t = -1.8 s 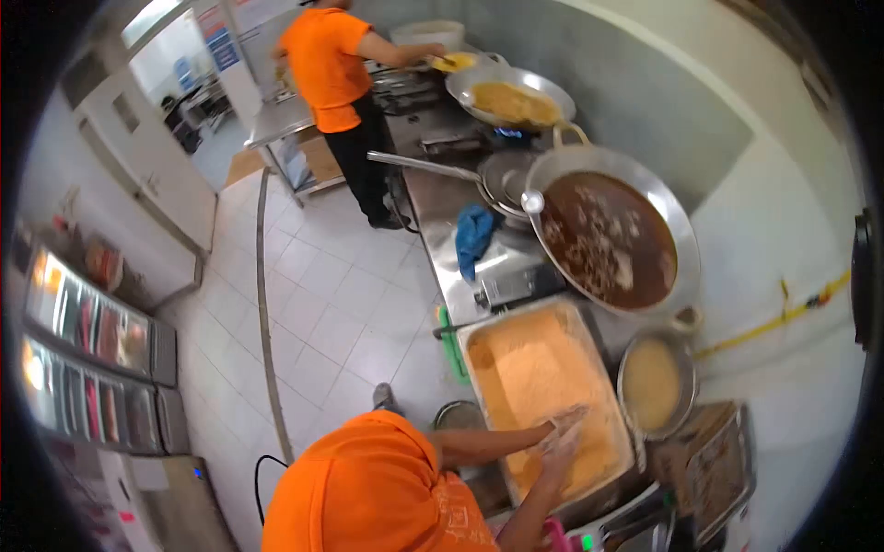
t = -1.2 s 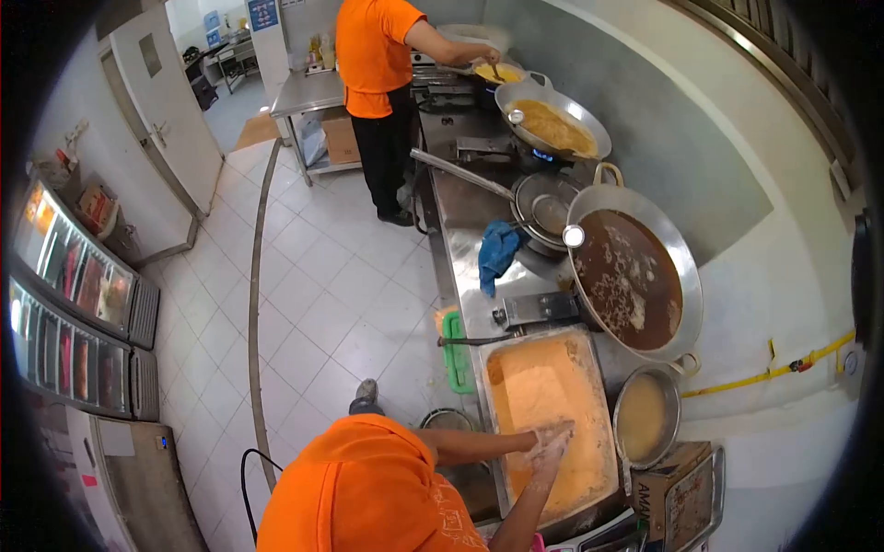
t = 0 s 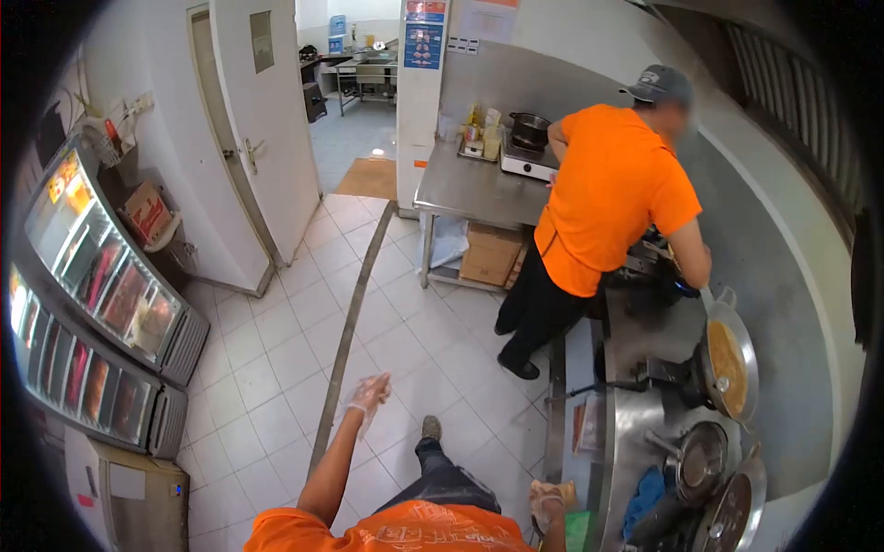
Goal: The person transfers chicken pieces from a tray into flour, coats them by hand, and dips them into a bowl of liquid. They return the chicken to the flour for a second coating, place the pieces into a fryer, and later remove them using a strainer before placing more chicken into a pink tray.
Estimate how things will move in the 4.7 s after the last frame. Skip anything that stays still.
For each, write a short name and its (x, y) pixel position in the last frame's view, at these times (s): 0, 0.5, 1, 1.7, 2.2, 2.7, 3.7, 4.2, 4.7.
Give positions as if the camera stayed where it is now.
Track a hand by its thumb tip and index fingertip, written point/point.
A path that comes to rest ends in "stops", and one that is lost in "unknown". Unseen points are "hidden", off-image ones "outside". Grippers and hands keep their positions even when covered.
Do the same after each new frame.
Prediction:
left hand: (387, 376)/(385, 391) (312, 432)/(315, 440) (310, 239)/(308, 246) (315, 209)/(316, 216) (327, 197)/(325, 206) (326, 204)/(324, 210) (346, 220)/(341, 225) (397, 305)/(396, 304) (435, 432)/(435, 431)
right hand: (537, 484)/(534, 491) (452, 275)/(452, 275) (421, 116)/(423, 119) (471, 60)/(474, 60) (472, 58)/(475, 57) (462, 68)/(466, 70) (382, 319)/(387, 322) (309, 452)/(310, 453) (346, 549)/(347, 550)

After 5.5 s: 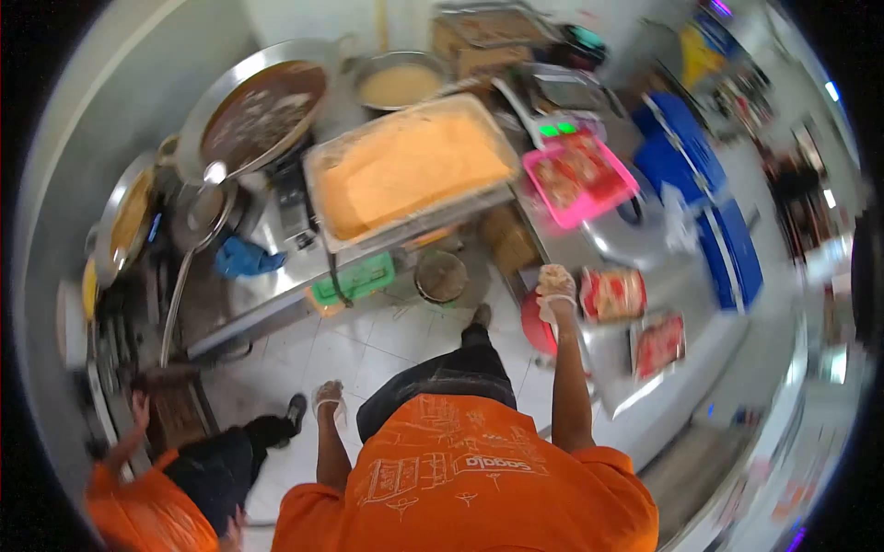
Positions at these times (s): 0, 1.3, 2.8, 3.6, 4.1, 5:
small metal mesh skimmer: (207, 207) (207, 207) (298, 52) (223, 141) (176, 143) (166, 191)
left hand: (338, 385)/(338, 384) (375, 424)/(371, 421) (261, 404)/(267, 406) (250, 376)/(255, 377) (275, 413)/(282, 418) (289, 423)/(292, 425)
right hand: (552, 276)/(547, 272) (281, 272)/(286, 277) (295, 70)/(303, 67) (230, 146)/(234, 145) (183, 149)/(186, 145) (176, 195)/(175, 191)

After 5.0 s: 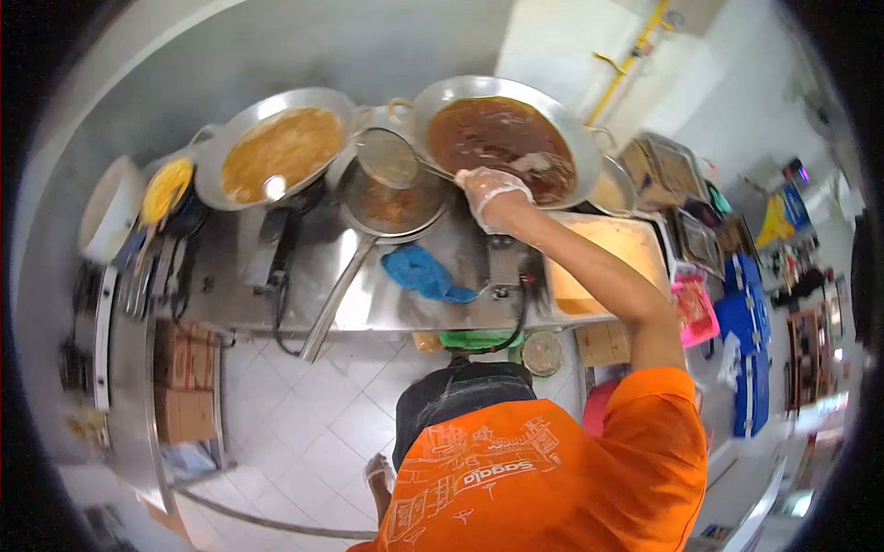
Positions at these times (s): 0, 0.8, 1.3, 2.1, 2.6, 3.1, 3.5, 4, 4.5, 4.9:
small metal mesh skimmer: (389, 159) (583, 114) (528, 146) (451, 120) (391, 191) (401, 175) (506, 104) (512, 123) (516, 142) (514, 109)
left hand: (383, 452)/(385, 454) (386, 389)/(388, 394) (380, 405)/(386, 410) (377, 432)/(379, 436) (381, 445)/(379, 442) (390, 451)/(388, 451) (374, 419)/(373, 416) (375, 431)/(377, 431) (422, 491)/(428, 492) (489, 485)/(488, 483)
right hand: (484, 195)/(477, 187) (619, 156)/(618, 150) (557, 176)/(559, 176) (524, 167)/(522, 161) (474, 208)/(466, 201) (485, 206)/(477, 200) (572, 162)/(569, 156) (610, 187)/(609, 186) (556, 222)/(556, 216) (544, 180)/(545, 173)

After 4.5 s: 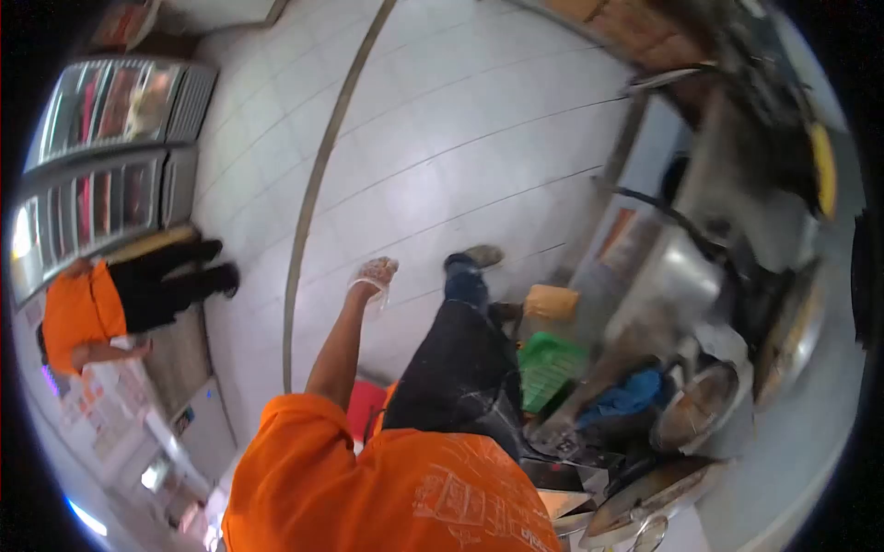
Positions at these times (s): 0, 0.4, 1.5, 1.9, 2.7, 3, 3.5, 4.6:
small metal mesh skimmer: (652, 533) (668, 546) (615, 530) (632, 498) (699, 488) (721, 454) (696, 425) (642, 529)
left hand: (393, 262)/(388, 264) (365, 321)/(367, 320) (503, 289)/(496, 289) (475, 305)/(466, 307) (446, 286)/(440, 289) (465, 262)/(458, 265) (454, 214)/(444, 216) (491, 264)/(484, 267)
right hand: (594, 545)/(595, 541) outside/(624, 549) outside (607, 537)/(605, 535) (632, 548)/(638, 544) (649, 538)/(656, 534) (645, 506)/(658, 500) outside

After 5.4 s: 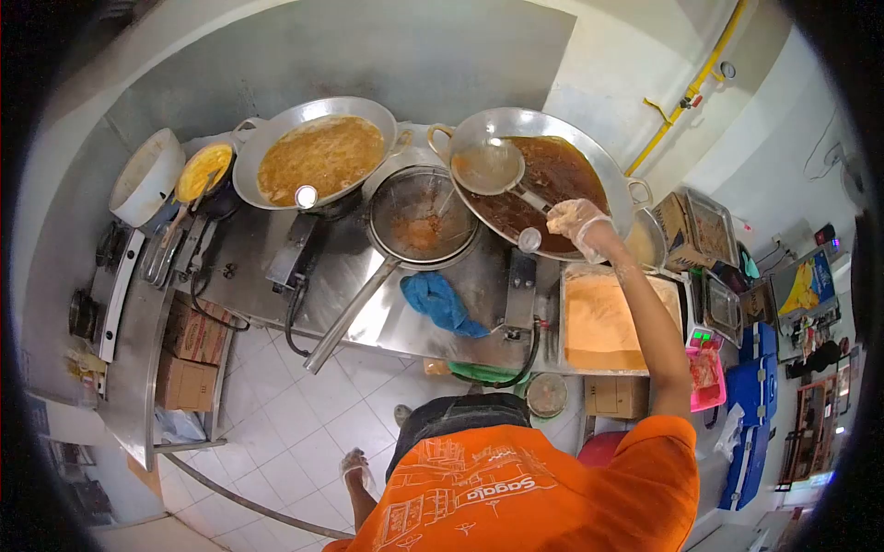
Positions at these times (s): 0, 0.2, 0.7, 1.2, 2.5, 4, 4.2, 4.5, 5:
small metal mesh skimmer: (489, 166) (459, 151) (435, 227) (435, 227) hidden hidden hidden hidden hidden
clear plastic bag of raw chicken pieces: (704, 377) (704, 377) (704, 377) (704, 377) (703, 375) (718, 372) (714, 369) (716, 375) (730, 380)
left hand: (356, 444)/(360, 446) (352, 461)/(354, 462) (350, 431)/(354, 436) (429, 445)/(424, 448) (653, 346)/(644, 346) (711, 361)/(703, 358) (702, 359)/(694, 355) (709, 362)/(701, 359) (713, 370)/(702, 360)
right hand: (552, 223)/(550, 219) (533, 216)/(535, 208) (440, 308)/(439, 297) (590, 405)/(589, 399) (679, 391)/(678, 394) (705, 368)/(704, 364) (706, 372)/(703, 370) (705, 380)/(700, 379) (722, 379)/(720, 376)

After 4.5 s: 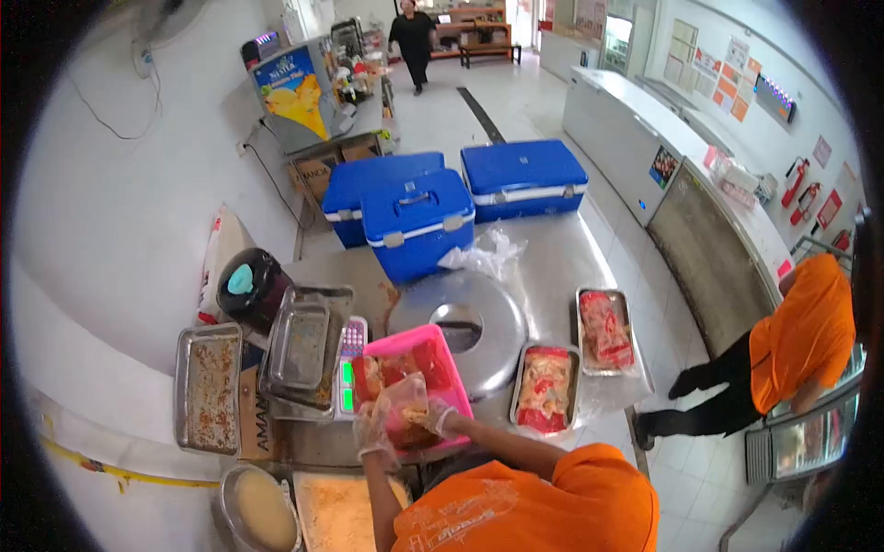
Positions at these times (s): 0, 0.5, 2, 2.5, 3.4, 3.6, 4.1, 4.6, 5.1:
clear plastic bag of raw chicken pieces: (401, 411) (405, 392) (389, 416) (411, 424) (428, 417) (409, 419) (419, 415) (393, 414) (399, 409)
left hand: (382, 403)/(379, 403) (392, 396)/(380, 403) (386, 403)/(377, 403) (406, 421)/(402, 417) (424, 410)/(413, 411) (422, 399)/(413, 400) (426, 399)/(417, 399) (408, 394)/(402, 396) (390, 383)/(392, 385)
right hand: (410, 412)/(409, 412) (406, 406)/(401, 399) (396, 429)/(403, 426) (420, 411)/(415, 400) (415, 386)/(415, 390) (411, 412)/(409, 413) (421, 420)/(418, 413) (408, 438)/(407, 432) (412, 424)/(414, 410)

